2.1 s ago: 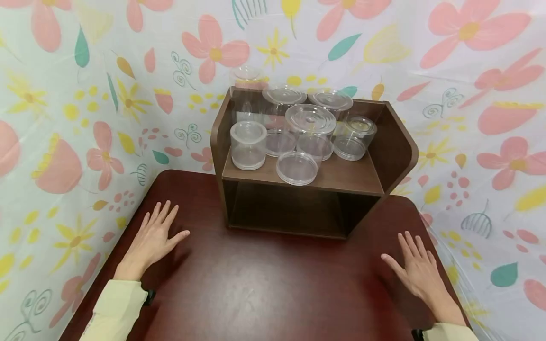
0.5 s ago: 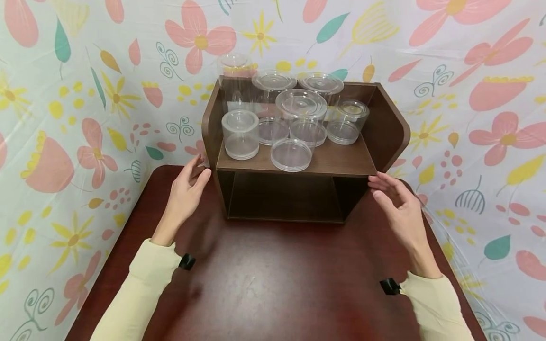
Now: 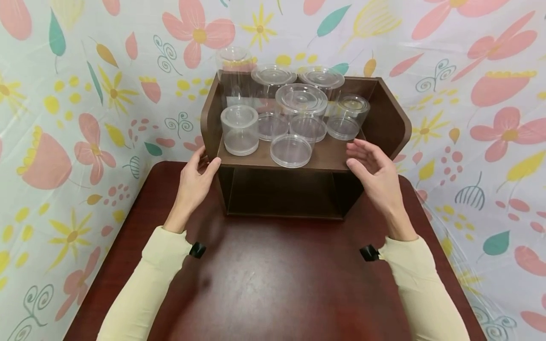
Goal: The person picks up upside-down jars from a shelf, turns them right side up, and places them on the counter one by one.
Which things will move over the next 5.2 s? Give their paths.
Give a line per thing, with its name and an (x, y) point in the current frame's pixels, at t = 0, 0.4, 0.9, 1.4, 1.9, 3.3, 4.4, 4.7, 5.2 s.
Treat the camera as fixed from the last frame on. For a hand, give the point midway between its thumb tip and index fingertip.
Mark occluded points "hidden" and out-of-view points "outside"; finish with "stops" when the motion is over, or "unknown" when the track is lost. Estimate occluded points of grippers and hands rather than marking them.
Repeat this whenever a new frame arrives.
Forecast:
large clear plastic jar: (296, 125) (296, 125) (296, 125) (296, 125) (296, 124) (301, 128) (338, 146) (346, 159) (344, 183)
right hand: (359, 151) (341, 129) (328, 109) (318, 100) (314, 99) (320, 104) (380, 124) (390, 140) (389, 168)

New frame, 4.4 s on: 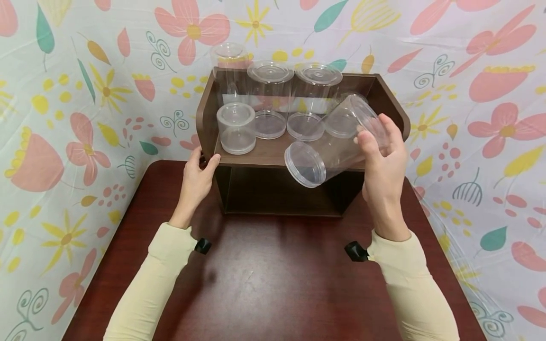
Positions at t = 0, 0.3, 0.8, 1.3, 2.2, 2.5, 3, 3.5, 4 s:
large clear plastic jar: (336, 145) (344, 157) (342, 182) (333, 195) (323, 200) (320, 202) (312, 203) (301, 207) (298, 209)
left hand: (225, 151) (224, 151) (224, 151) (224, 150) (229, 181) (250, 191) (270, 205) (280, 218) (284, 219)
right hand: (378, 121) (389, 138) (388, 166) (376, 182) (366, 188) (363, 189) (355, 191) (343, 197) (339, 199)

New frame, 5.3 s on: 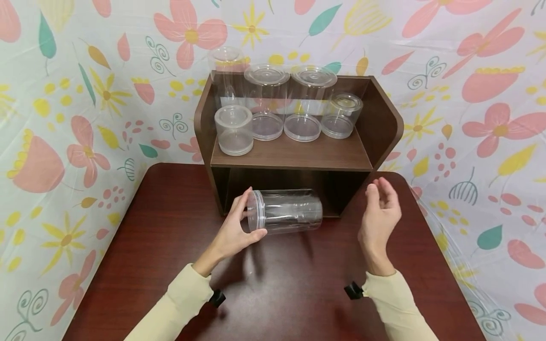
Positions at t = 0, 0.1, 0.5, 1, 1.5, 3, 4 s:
large clear plastic jar: (285, 211) (283, 212) (278, 210) (276, 212) (277, 214) (278, 223) (282, 222)
left hand: (269, 208) (268, 208) (267, 202) (273, 202) (280, 200) (289, 213) (293, 213)
right hand: (383, 181) (390, 176) (387, 159) (381, 160) stops

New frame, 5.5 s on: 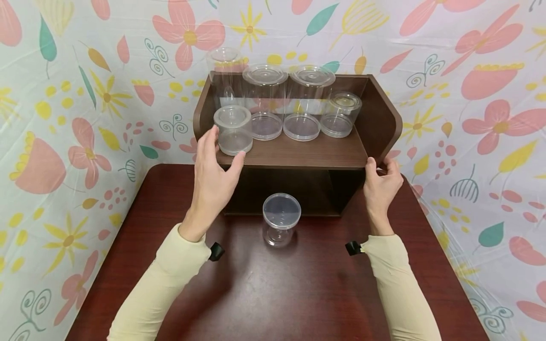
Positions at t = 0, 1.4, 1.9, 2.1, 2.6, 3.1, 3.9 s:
small frosted plastic jar: (234, 131) (236, 130) (240, 133) (242, 136) (248, 148) (256, 171) (272, 193)
left hand: (238, 139) (244, 111) (247, 115) (249, 119) (251, 132) (257, 154) (271, 177)
right hand: (382, 159) (381, 160) (382, 160) (382, 160) (381, 158) (380, 158) (373, 177)

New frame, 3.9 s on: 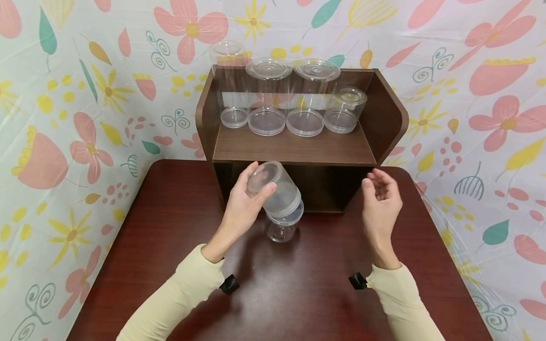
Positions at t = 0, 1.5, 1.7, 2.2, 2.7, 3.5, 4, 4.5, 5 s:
small frosted plastic jar: (275, 189) (289, 203) (295, 202) (316, 199) (343, 195) (359, 194) (350, 197) (337, 206) (320, 216)
left hand: (274, 173) (286, 189) (283, 189) (259, 181) (228, 170) (223, 143) stops
right hand: (378, 174) (306, 211) (312, 209) (336, 204) (364, 196) (380, 192) (367, 193) (350, 202) (333, 212)

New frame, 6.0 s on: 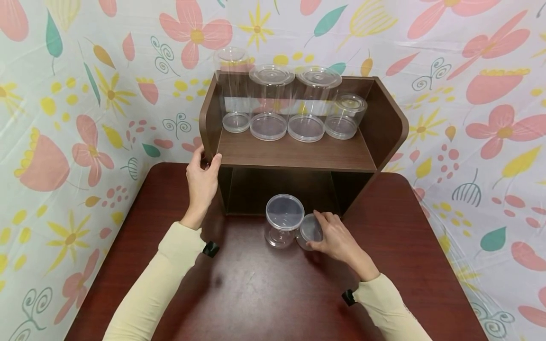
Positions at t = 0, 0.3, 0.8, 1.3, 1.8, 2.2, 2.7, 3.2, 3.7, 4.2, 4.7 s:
right hand: (320, 228) (320, 228) (326, 220) (352, 184) (366, 135) (366, 112) (363, 98) (360, 97) (360, 99) (358, 101) (368, 109)

